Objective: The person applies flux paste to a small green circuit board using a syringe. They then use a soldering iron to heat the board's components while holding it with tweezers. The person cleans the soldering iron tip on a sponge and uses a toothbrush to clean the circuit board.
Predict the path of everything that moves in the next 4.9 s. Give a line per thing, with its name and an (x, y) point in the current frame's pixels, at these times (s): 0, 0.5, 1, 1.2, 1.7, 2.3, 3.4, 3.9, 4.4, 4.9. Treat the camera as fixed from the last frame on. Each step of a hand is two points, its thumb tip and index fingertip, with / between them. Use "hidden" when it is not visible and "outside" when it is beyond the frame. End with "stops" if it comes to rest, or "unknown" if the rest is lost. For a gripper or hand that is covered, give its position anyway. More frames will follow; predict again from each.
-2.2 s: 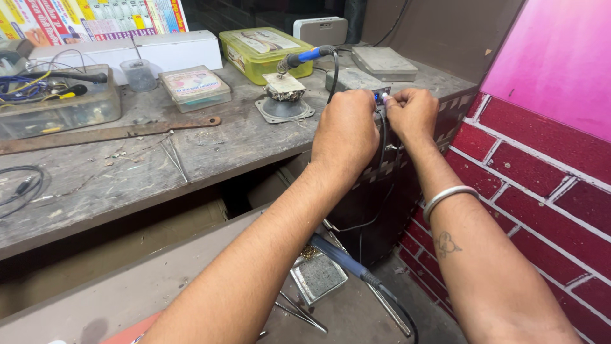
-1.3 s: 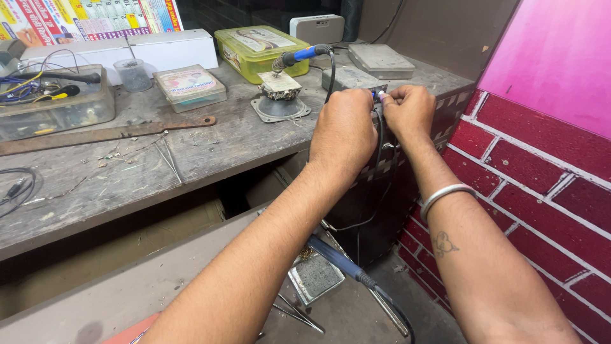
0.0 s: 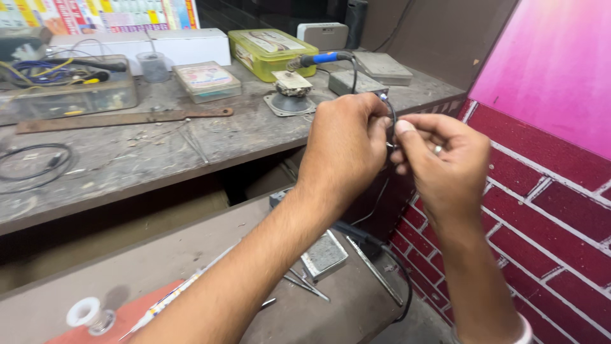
blue-grey soldering iron: (351, 231) (351, 231) (351, 231) (351, 231) (345, 219) (396, 275) (348, 261) (353, 264) stops
left hand: (382, 116)/(384, 115) (321, 207)/(324, 199) (284, 267)/(289, 255) (283, 262)/(285, 254) (273, 252)/(275, 247) (274, 221)/(281, 204) (278, 220)/(286, 209) stops
right hand: (401, 124)/(397, 119) (345, 217)/(342, 204) (306, 273)/(303, 255) (317, 254)/(331, 243) (314, 220)/(323, 208) (354, 247)/(347, 239) (305, 250)/(307, 232) (313, 246)/(316, 236) (315, 243)/(318, 229) (312, 246)/(314, 233)

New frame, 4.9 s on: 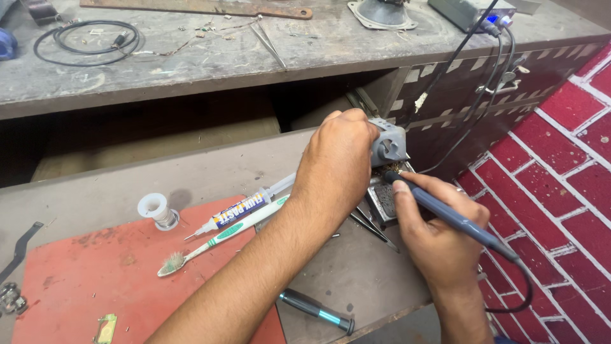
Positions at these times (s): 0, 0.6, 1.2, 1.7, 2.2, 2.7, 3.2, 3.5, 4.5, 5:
blue-grey soldering iron: (442, 211) (482, 238) (311, 239) (305, 232) (317, 231) (319, 227) (322, 228) (323, 230) (321, 228) (347, 235)
white solder wire spool: (158, 211) (158, 211) (148, 214) (153, 211) (164, 214) (162, 213) (170, 213) (168, 213) (143, 214) (120, 220)
left hand: (360, 150)/(376, 138) (306, 142)/(327, 124) (157, 224)/(161, 198) (145, 224)/(155, 193) (157, 223)/(162, 187) (157, 226)/(163, 186) (157, 230)/(170, 189) (156, 228)/(169, 188) (141, 224)/(142, 203) (123, 231)/(107, 183)
right hand: (400, 183)/(404, 170) (483, 222)/(446, 209) (279, 222)/(265, 209) (270, 227)/(264, 210) (294, 221)/(286, 208) (300, 217)/(294, 208) (302, 217)/(294, 209) (302, 218)/(295, 211) (304, 215)/(291, 208) (329, 220)/(318, 206)

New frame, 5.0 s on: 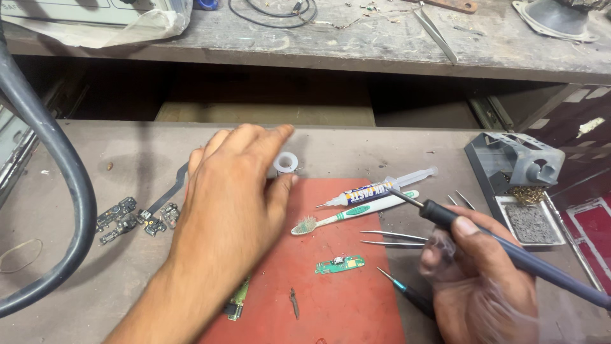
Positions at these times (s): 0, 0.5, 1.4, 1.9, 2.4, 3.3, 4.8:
blue-grey soldering iron: (506, 249) (497, 286) (544, 298) (445, 311) (432, 315) (403, 322) (402, 317)
dark metal tweezers: (401, 239) (401, 239) (384, 180) (300, 221) (299, 223) (293, 220) (293, 219)
left hand: (284, 180)/(284, 133) (314, 266)/(328, 251) (336, 211)/(350, 193) (312, 244)/(316, 231) (313, 247)/(315, 233) (314, 248)/(314, 237) (315, 248)/(314, 242)
right hand: (473, 227)/(453, 209) (467, 274)/(452, 242) (540, 300)/(522, 260) (420, 298)/(427, 273) (406, 296)/(410, 270) (368, 303)/(384, 286) (366, 302)/(386, 284)

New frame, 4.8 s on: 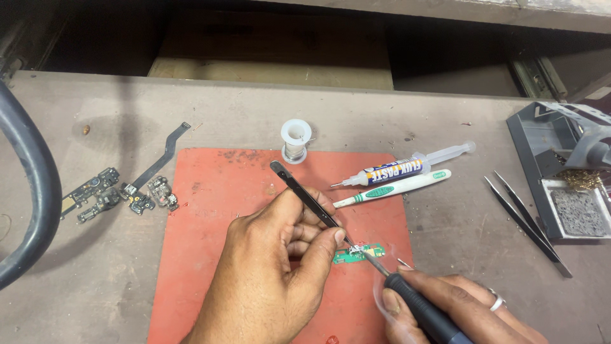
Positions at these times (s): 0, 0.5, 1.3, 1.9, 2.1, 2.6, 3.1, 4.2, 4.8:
blue-grey soldering iron: (428, 313) (426, 313) (425, 313) (425, 311) (425, 308) (423, 305) (421, 304) (415, 305) (412, 305)

